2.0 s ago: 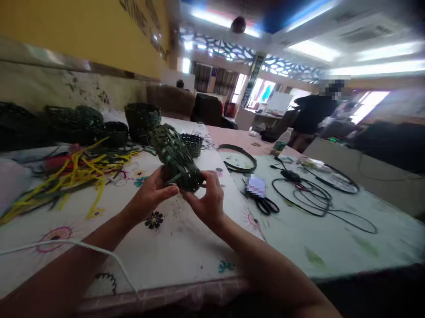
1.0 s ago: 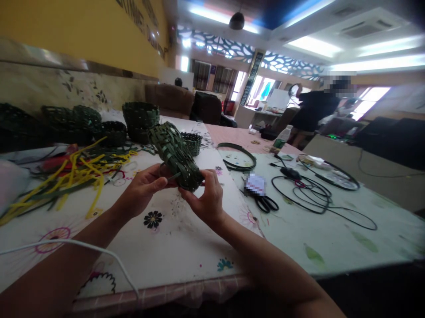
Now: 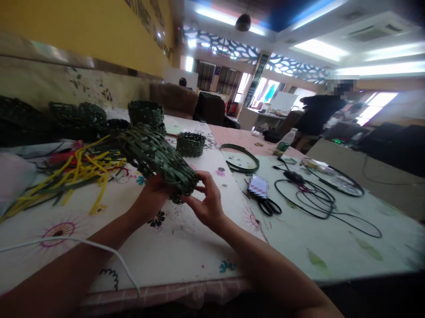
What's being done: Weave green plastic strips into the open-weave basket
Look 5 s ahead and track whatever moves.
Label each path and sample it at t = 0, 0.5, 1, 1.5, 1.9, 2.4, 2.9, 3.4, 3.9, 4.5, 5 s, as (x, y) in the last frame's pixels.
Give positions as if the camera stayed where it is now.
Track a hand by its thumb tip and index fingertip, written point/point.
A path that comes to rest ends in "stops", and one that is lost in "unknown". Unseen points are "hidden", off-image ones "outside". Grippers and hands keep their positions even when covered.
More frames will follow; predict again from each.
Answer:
large green open-weave basket: (158, 159) (133, 178) (136, 178) (138, 178) (136, 178) (138, 176) (135, 176) (142, 173) (142, 174) (141, 174) (138, 175)
left hand: (184, 183)/(183, 180) (184, 181)/(175, 188) (185, 183)/(177, 188) (186, 191)/(185, 192) (185, 184)/(188, 188) (174, 178)/(177, 175) (185, 182)/(188, 179) (192, 178)/(187, 181) (189, 180)/(187, 184) (188, 182)/(184, 185) (186, 187)/(179, 188)
right hand: (181, 194)/(192, 176) (185, 190)/(185, 185) (184, 188)/(183, 173) (185, 193)/(184, 180) (184, 195)/(185, 178) (185, 194)/(184, 177) (185, 193)/(184, 178) (186, 192)/(186, 176) (185, 192)/(185, 176) (184, 191)/(183, 177) (181, 193)/(181, 178)

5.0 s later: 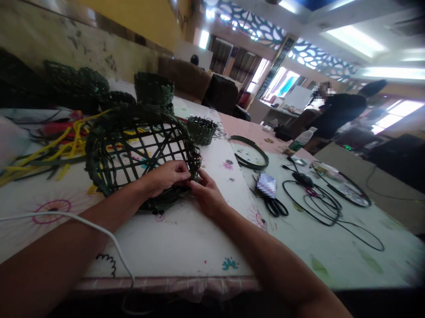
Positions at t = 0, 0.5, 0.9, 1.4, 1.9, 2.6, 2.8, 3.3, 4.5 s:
left hand: (195, 177)/(187, 177) (191, 179)/(186, 182) (190, 176)/(191, 174) (192, 183)/(191, 173) (191, 181)/(189, 176) (189, 181)/(186, 177) (187, 180)/(185, 178) (189, 180)/(188, 176) (191, 173)/(185, 181)
right hand: (189, 183)/(189, 166) (188, 185)/(188, 167) (188, 185)/(188, 167) (186, 188)/(185, 168) (184, 193)/(183, 171) (184, 190)/(183, 171) stops

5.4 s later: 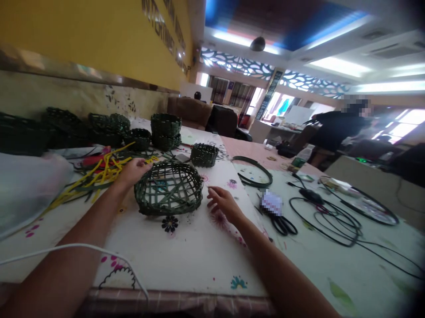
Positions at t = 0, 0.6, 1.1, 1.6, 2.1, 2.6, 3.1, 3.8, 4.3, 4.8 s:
large green open-weave basket: (169, 187) (188, 222) (186, 231) (178, 234) (173, 237) (219, 173) (204, 176) (194, 184) (193, 180) (194, 177)
left hand: (153, 164)/(149, 162) (175, 190)/(182, 179) (174, 192)/(183, 183) (177, 187)/(182, 175) (178, 179)/(183, 168) (184, 176)/(185, 175) (192, 190)/(195, 186) (203, 220)/(203, 208) (202, 226)/(202, 226) (200, 226)/(198, 236)
right hand: (207, 189)/(205, 190) (209, 179)/(206, 174) (213, 190)/(212, 195) (215, 183)/(205, 181) (206, 194)/(190, 195) (245, 174)/(249, 163) (217, 186)/(221, 180) (211, 213)/(210, 214) (212, 221)/(214, 225) (208, 223)/(209, 232)

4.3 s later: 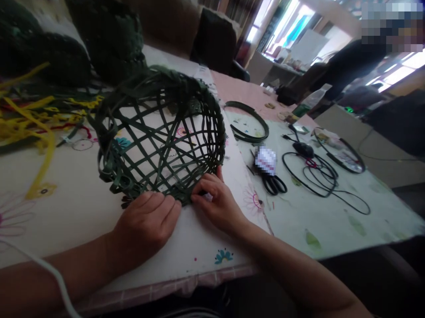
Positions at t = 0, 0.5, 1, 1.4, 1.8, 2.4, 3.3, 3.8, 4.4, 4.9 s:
large green open-weave basket: (161, 137) (163, 132) (165, 138) (161, 139) (135, 132) (117, 130) (116, 136) (115, 136) (120, 137) (118, 139)
left hand: (178, 206)/(179, 205) (176, 206)/(173, 217) (175, 195)/(170, 204) (174, 195)/(170, 200) (172, 198)/(172, 195) (169, 201)/(173, 202) (168, 200)/(176, 195) (168, 200)/(176, 195) (172, 202)/(178, 198) (169, 200)/(175, 196)
right hand: (193, 194)/(196, 201) (188, 197)/(189, 208) (186, 193)/(182, 200) (191, 194)/(190, 197) (194, 193)/(189, 183) (187, 192)/(193, 189) (185, 191)/(195, 189) (189, 191)/(201, 192) (192, 191)/(202, 192) (184, 187)/(194, 189)

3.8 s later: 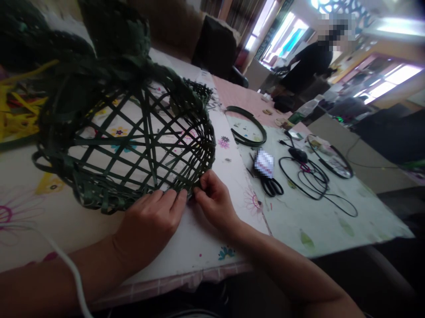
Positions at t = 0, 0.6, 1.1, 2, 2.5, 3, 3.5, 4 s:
large green open-weave basket: (128, 135) (133, 137) (130, 139) (137, 139) (142, 140) (141, 140) (150, 138) (153, 137)
left hand: (176, 198)/(183, 194) (180, 200)/(186, 197) (177, 198)/(183, 195) (177, 196)/(182, 198) (177, 196)/(181, 194) (181, 197)/(183, 197) (160, 166)/(168, 166) (163, 170)/(163, 168)
right hand: (195, 191)/(206, 192) (198, 190)/(207, 191) (191, 187)/(200, 189) (189, 187)/(197, 195) (194, 185)/(194, 192) (182, 181)/(193, 194) (206, 168)/(207, 152) (184, 165)/(179, 158)

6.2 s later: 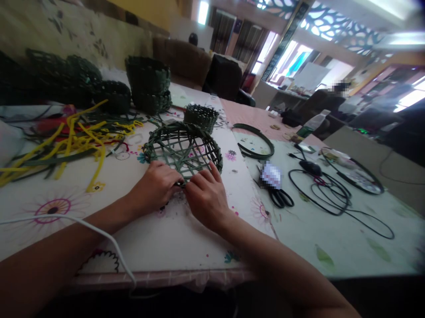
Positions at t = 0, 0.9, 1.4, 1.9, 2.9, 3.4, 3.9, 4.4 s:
left hand: (181, 185)/(180, 184) (181, 186)/(181, 185) (181, 186)/(182, 183) (187, 190)/(185, 190) (187, 189)/(184, 188) (181, 180)/(183, 175) (185, 182)/(186, 170) (188, 180)/(188, 178)
right hand: (186, 186)/(187, 195) (182, 189)/(183, 191) (191, 186)/(188, 194) (192, 190)/(194, 195) (192, 189)/(189, 193) (198, 182)/(196, 177) (191, 185)/(190, 172) (192, 182)/(192, 180)

